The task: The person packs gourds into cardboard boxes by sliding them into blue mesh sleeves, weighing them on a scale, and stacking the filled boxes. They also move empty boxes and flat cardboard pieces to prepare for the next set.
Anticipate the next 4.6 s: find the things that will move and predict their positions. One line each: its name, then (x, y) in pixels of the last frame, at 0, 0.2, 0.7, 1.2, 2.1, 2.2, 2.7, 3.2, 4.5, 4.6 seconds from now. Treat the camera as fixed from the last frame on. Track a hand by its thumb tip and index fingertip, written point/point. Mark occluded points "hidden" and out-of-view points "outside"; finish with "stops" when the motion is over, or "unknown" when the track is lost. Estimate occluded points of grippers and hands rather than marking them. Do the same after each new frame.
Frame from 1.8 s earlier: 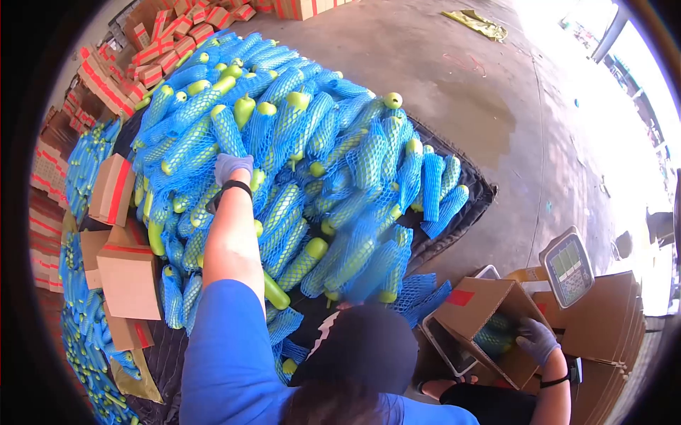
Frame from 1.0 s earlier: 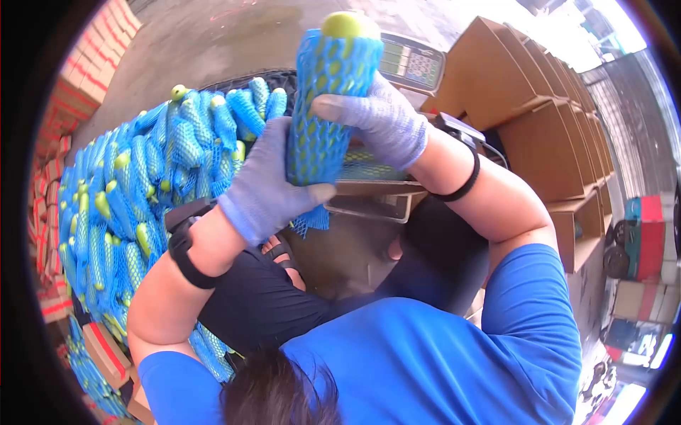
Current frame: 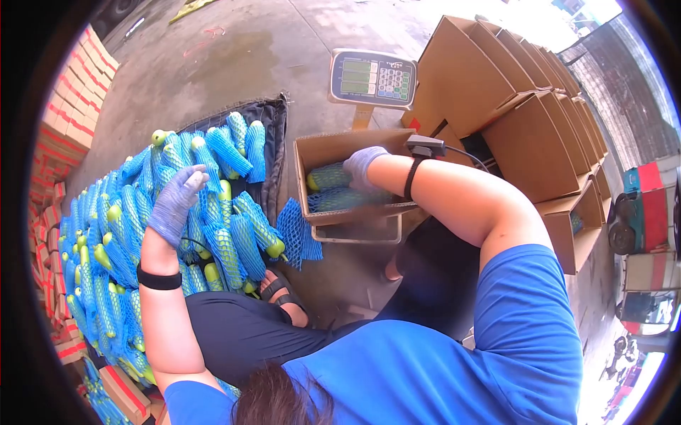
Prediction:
green gourd in blue mesh sleeve: (338, 175) (336, 178) (322, 184) (315, 206) (280, 204) (276, 203) (299, 153) (336, 99) (277, 176) (268, 175)
left hand: (197, 173)/(206, 168) (188, 182)/(196, 177) (180, 201)/(186, 187) (145, 243)/(150, 226) (119, 314)/(102, 320) (122, 320)/(101, 323) (160, 310)/(145, 314) (209, 277)/(189, 276) (171, 267)/(154, 269) (155, 259)/(138, 265)
right hand: (356, 185)/(357, 175) (355, 182)/(357, 170) (358, 178)/(358, 166) (362, 181)/(356, 160) (345, 200)/(329, 171) (349, 201)/(333, 172) (363, 175)/(353, 151) (370, 138)/(362, 107) (357, 155)/(359, 128) (351, 159)/(355, 129)

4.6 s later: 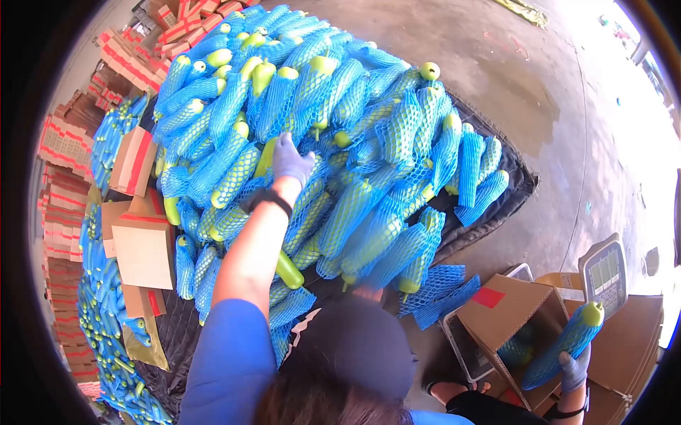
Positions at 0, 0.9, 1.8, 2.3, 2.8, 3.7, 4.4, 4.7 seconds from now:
green gourd in blue mesh sleeve: (564, 345) (564, 346) (610, 405) hidden hidden hidden (580, 410) (603, 361)
green gourd in blue mesh sleeve: (277, 103) (318, 96) (612, 298) (553, 375) (539, 336) (525, 321) stops
left hand: (311, 153)/(289, 134) (316, 113)/(313, 118) (541, 390)/(561, 285) (526, 388)/(541, 357) (514, 328)/(546, 307) (541, 341)/(559, 314) outside/(572, 407) (548, 392)/(553, 374)

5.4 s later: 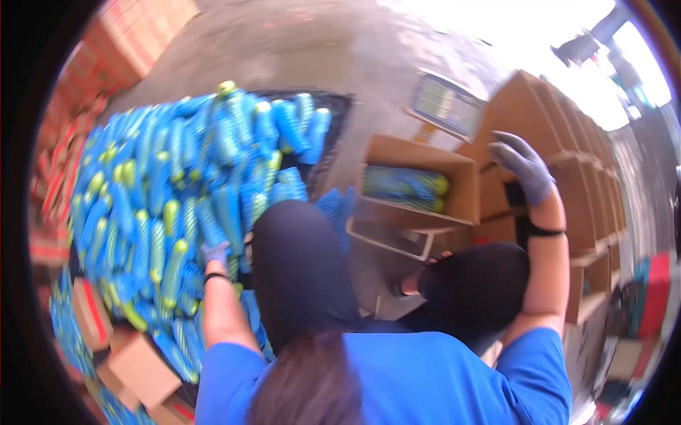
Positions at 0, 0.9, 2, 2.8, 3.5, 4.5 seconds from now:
open cardboard box with red tape: (418, 186) (410, 184) (612, 332) (566, 339) (559, 325) (565, 326)
green gourd in blue mesh sleeve: (404, 181) (404, 181) (625, 308) (569, 329) (568, 308) (575, 312)
left hand: (224, 240)/(205, 237) (337, 162)/(326, 151) (646, 328)/(640, 303) (557, 356)/(549, 351) (509, 358)/(528, 352) (410, 212)/(419, 165)
right hand: (503, 149)/(496, 138) (467, 209)/(466, 198) (640, 343)/(644, 332) (599, 341)/(600, 339) (601, 318)/(605, 316) (534, 336)/(553, 345)

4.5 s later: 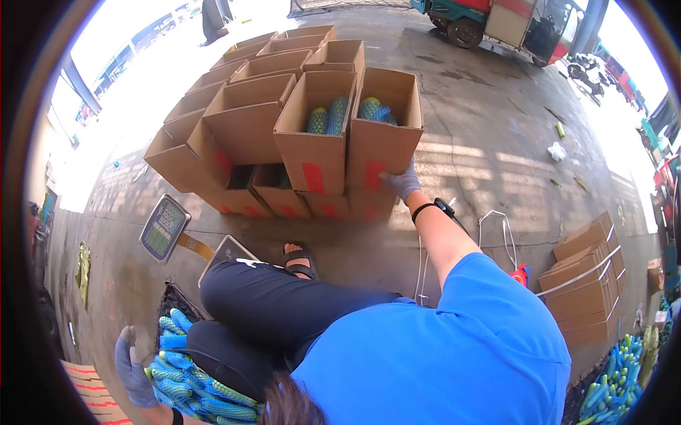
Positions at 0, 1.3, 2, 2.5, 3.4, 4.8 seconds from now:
open cardboard box with red tape: (383, 127) (393, 128) (403, 127) (404, 127) (392, 124) (381, 125)
open cardboard box of gourds: (316, 130) (316, 130) (316, 130) (316, 130) (305, 119) (311, 120)
green gourd in blue mesh sleeve: (372, 112) (377, 113) (392, 113) (390, 114) (371, 114) (372, 116)
left hand: (132, 349)/(126, 332) (162, 333)/(163, 320) (161, 370)/(161, 359) (301, 171)/(312, 130) (305, 151)/(295, 145) (291, 152)/(287, 131)
right hand: (379, 173)/(399, 146) (410, 103)/(414, 109) (424, 105)/(429, 112) (421, 111)/(423, 117) (412, 96)/(416, 94) (384, 188)/(400, 159)

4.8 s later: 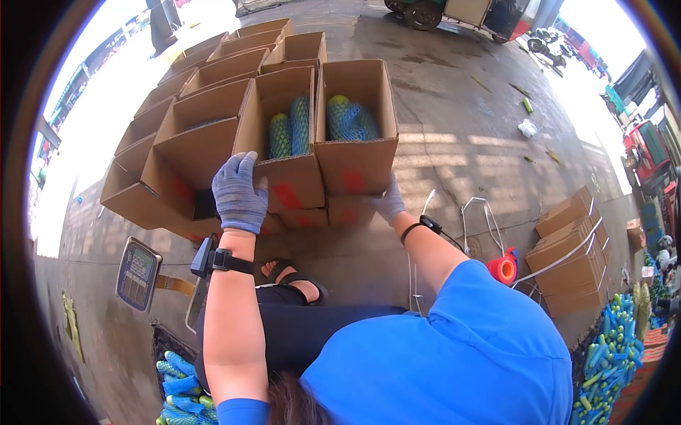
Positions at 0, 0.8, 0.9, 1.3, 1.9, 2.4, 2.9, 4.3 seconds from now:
open cardboard box with red tape: (355, 127) (281, 162) (281, 162) hidden hidden hidden hidden hidden
cardboard box with red tape: hidden hidden outside outside outside outside outside (201, 313)
open cardboard box of gourds: (282, 138) (242, 200) (242, 200) hidden hidden hidden hidden hidden
right hand: (365, 196)/(381, 163) (233, 273)/(230, 270) (181, 291)/(179, 289) (149, 392)/(152, 394) (208, 394)/(208, 389) (198, 336)/(199, 328) (203, 347)/(204, 341) (188, 280)/(184, 270)

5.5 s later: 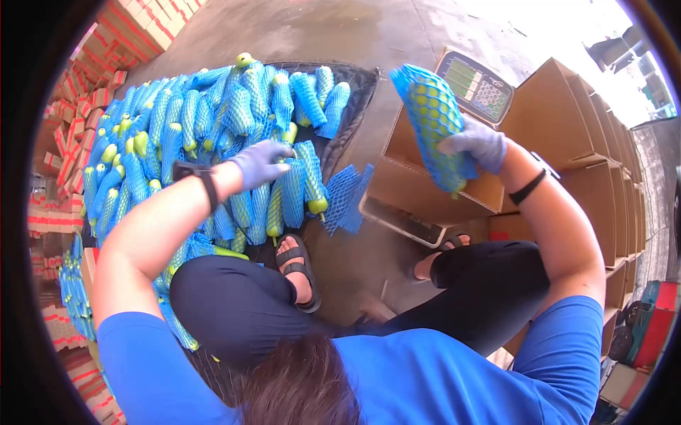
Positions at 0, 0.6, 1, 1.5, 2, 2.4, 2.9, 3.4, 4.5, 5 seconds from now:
green gourd in blue mesh sleeve: (434, 127) (394, 144) (368, 156) (368, 156) (368, 156) (368, 156) hidden hidden hidden hidden
green gourd in blue mesh sleeve: (293, 193) (289, 182) (270, 160) (372, 142) (423, 179) (409, 169) hidden hidden hidden hidden
green gourd in blue mesh sleeve: (311, 176) (311, 176) (311, 176) (311, 176) (310, 172) (308, 172) (367, 160) (432, 160) hidden hidden
green gourd in blue mesh sleeve: (238, 186) (238, 186) (238, 186) (238, 186) (238, 186) (238, 186) (238, 186) (238, 186) (238, 189) (292, 172)
left hand: (289, 167)/(290, 149) (302, 195)/(276, 183) (279, 175)/(274, 149) (305, 174)/(309, 162) (325, 193)/(301, 192) (305, 184)/(313, 185) (286, 156)/(337, 160) (280, 163)/(293, 166) (253, 204)/(230, 199) (273, 212)/(298, 185)
right hand: (443, 150)/(421, 125) (414, 183)/(425, 162) (401, 150)/(400, 135) (393, 173)/(386, 129) (425, 200)/(428, 173) (418, 158)/(416, 147) (359, 166)/(334, 145) (438, 179)/(446, 158) (404, 139)/(409, 121) (347, 198)/(314, 181)

